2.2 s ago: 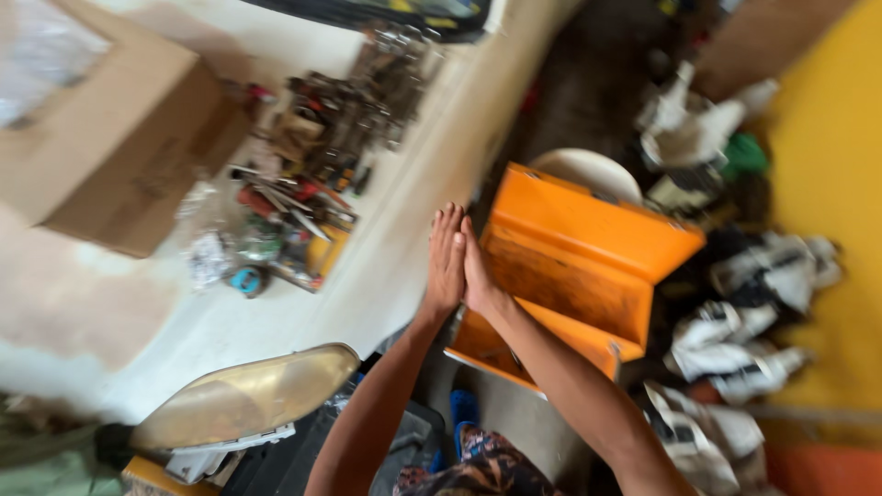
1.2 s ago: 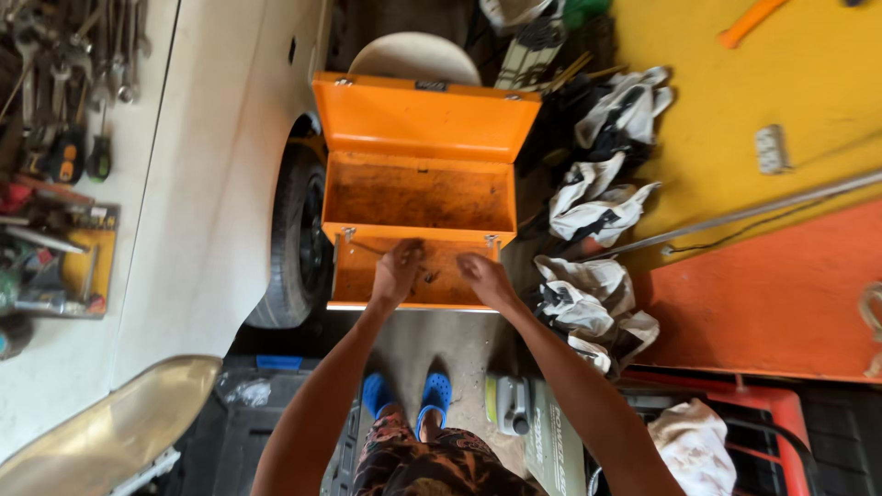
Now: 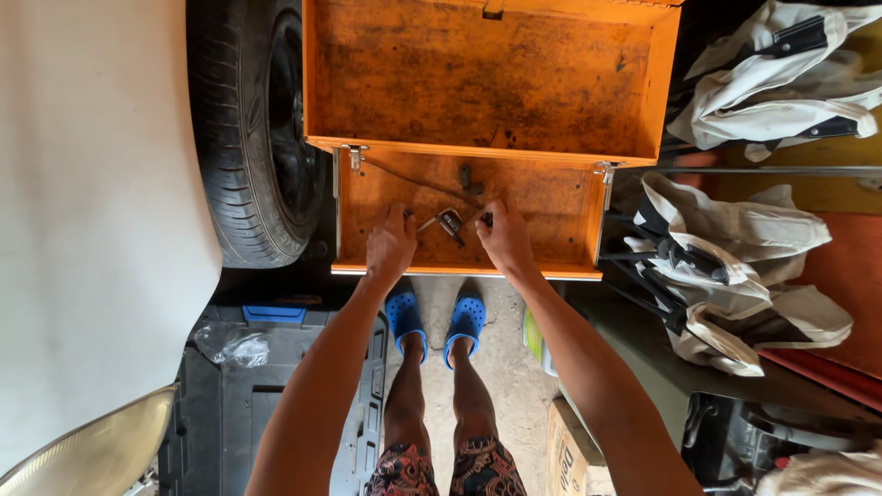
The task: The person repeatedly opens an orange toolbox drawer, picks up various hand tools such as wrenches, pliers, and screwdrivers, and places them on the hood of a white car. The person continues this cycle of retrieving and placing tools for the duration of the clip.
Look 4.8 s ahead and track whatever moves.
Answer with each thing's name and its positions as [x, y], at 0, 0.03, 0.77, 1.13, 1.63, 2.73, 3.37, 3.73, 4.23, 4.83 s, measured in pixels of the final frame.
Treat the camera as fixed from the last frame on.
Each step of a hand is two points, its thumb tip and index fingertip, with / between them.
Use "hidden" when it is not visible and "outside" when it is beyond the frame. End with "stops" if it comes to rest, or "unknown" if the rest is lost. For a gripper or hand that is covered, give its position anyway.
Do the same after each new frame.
silver L-shaped hex key: [433, 220] [433, 220] [433, 220] [433, 220] [433, 220] [431, 212] [406, 205] [408, 201] [407, 205] [380, 201]
metal socket bit: [451, 225] [451, 225] [451, 225] [451, 225] [451, 225] hidden [420, 237] [422, 234] [427, 232] [411, 231]
small dark socket: [487, 218] [486, 218] [486, 221] [486, 224] [486, 224] [486, 224] [486, 224] [480, 224] [429, 237] hidden
left hand: [413, 217]/[406, 211] [414, 217]/[407, 210] [429, 205]/[447, 214] [407, 218]/[401, 211] [410, 252]/[399, 229] [423, 223]/[425, 232] [405, 221]/[419, 218] [402, 217]/[421, 225] [405, 214]/[426, 219] [380, 211]/[405, 222]
right hand: [477, 220]/[488, 210] [479, 218]/[488, 208] [456, 228]/[457, 220] [479, 259]/[466, 251] [485, 252]/[468, 246] [446, 238]/[445, 211] [428, 245]/[424, 226] [481, 222]/[479, 210] [428, 234]/[430, 231] [455, 199]/[455, 190]

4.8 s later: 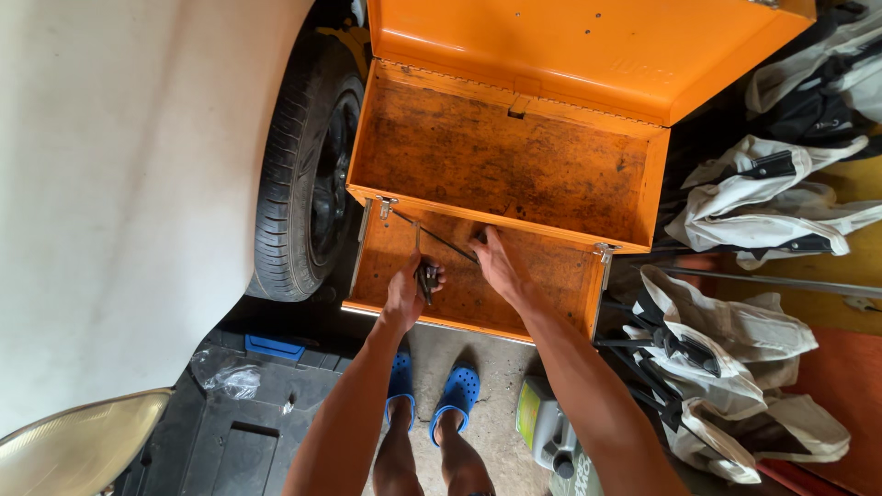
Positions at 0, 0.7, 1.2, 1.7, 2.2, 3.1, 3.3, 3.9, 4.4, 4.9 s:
silver L-shaped hex key: [418, 240] [389, 269] [212, 228] outside hidden hidden hidden outside outside outside
metal socket bit: [427, 278] [411, 311] [272, 285] outside outside outside outside hidden hidden hidden
dark chunky metal part: [478, 236] [455, 295] [291, 278] outside outside outside hidden hidden hidden hidden
left hand: [412, 250]/[432, 264] [385, 279]/[413, 291] [224, 234]/[262, 251] outside outside outside outside outside outside outside
right hand: [478, 253]/[480, 245] [453, 277]/[455, 273] [292, 239]/[286, 250] outside outside outside outside outside outside outside

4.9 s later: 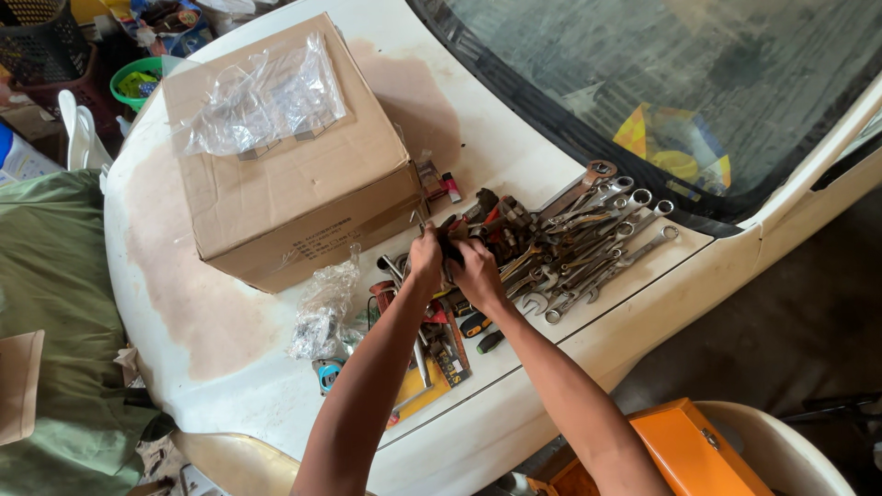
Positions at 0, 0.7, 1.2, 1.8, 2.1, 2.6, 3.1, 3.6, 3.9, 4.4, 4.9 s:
left hand: [428, 222]/[445, 237] [429, 230]/[429, 250] [426, 255]/[424, 247] [447, 264]/[443, 243] [512, 357]/[515, 314] [628, 481]/[628, 425] outside outside outside outside outside
right hand: [455, 258]/[451, 241] [454, 260]/[456, 243] [456, 264]/[458, 250] [458, 279]/[444, 260] [524, 319]/[516, 295] outside/[627, 472] outside outside outside outside outside

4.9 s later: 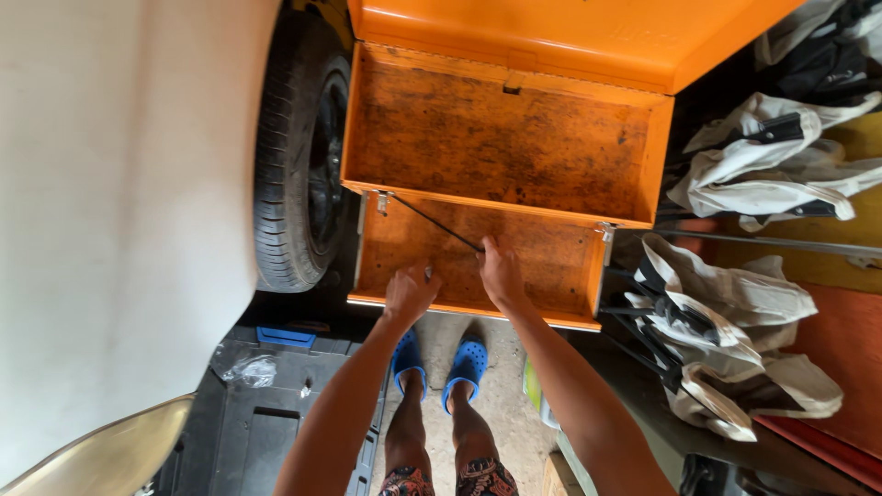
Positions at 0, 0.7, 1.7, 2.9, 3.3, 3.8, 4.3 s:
long thin metal rod: [438, 223] [436, 247] hidden hidden hidden hidden hidden
left hand: [437, 276]/[430, 269] [428, 286]/[427, 286] [539, 332]/[527, 312] outside/[42, 299] outside outside outside
right hand: [482, 251]/[484, 242] [489, 269]/[494, 262] [576, 328]/[560, 308] outside outside outside outside

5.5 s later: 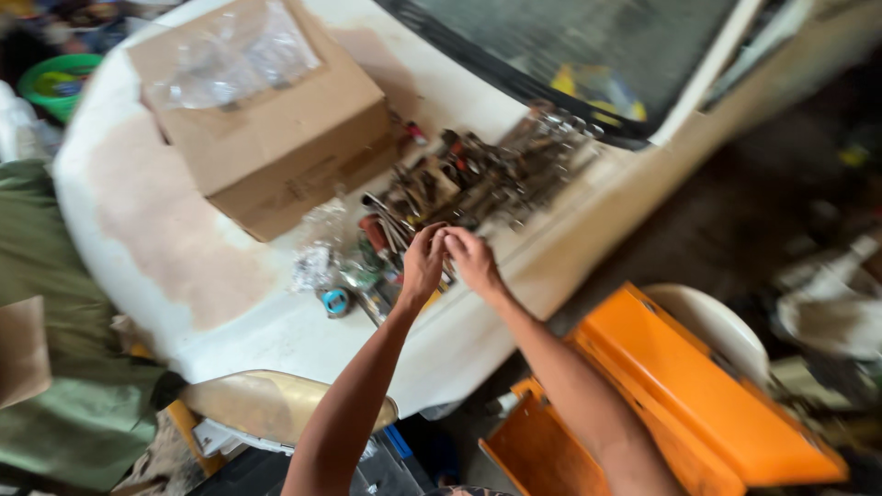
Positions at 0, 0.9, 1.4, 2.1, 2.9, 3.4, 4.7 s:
upper orange toolbox drawer: [535, 452] [535, 452] [535, 452] [535, 452] [575, 420] [589, 410] [601, 408]
left hand: [441, 233]/[442, 224] [659, 412]/[660, 388] outside/[643, 471] [532, 464]/[533, 454] [545, 446]/[554, 420] [569, 426]/[576, 398] [565, 400]/[562, 393]
right hand: [448, 235]/[441, 229] [661, 414]/[643, 394] outside/[647, 489] outside [582, 485]/[602, 470] [598, 463]/[621, 450] [601, 441]/[606, 439]

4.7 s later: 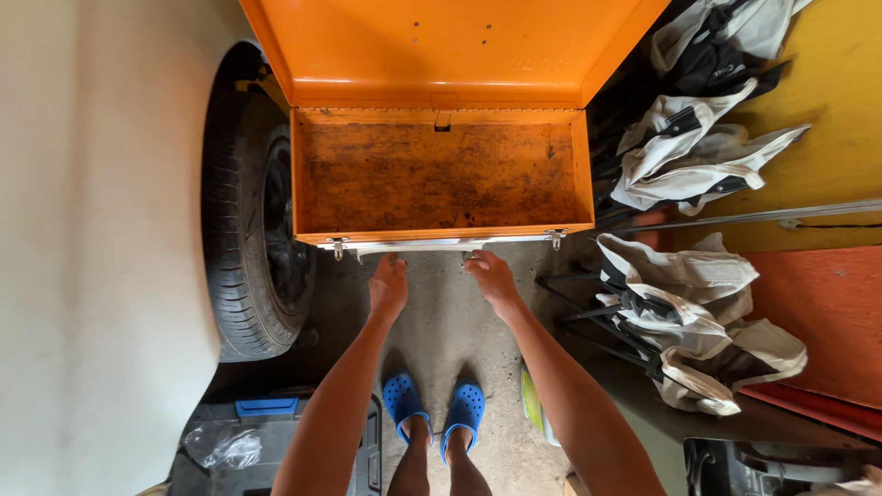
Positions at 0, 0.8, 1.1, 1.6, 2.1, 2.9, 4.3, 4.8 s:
lower orange toolbox drawer: [441, 249] [441, 246] [438, 253] [438, 278] [437, 281] [446, 286] stops
orange-handled pliers: hidden hidden hidden [409, 255] [409, 255] [402, 255] [471, 229] [545, 255]
left hand: [399, 262]/[395, 255] [384, 248]/[382, 243] [382, 271]/[383, 268] [379, 322]/[380, 324] [376, 335]/[382, 340] [364, 292]/[362, 288] [403, 318]/[377, 245] [443, 338]/[452, 241]
right hand: [469, 265]/[475, 254] [494, 245]/[495, 240] [491, 271]/[492, 273] [492, 326]/[493, 313] [491, 336]/[493, 322] [412, 272]/[403, 243] [557, 232]/[554, 218] [796, 306]/[860, 250]

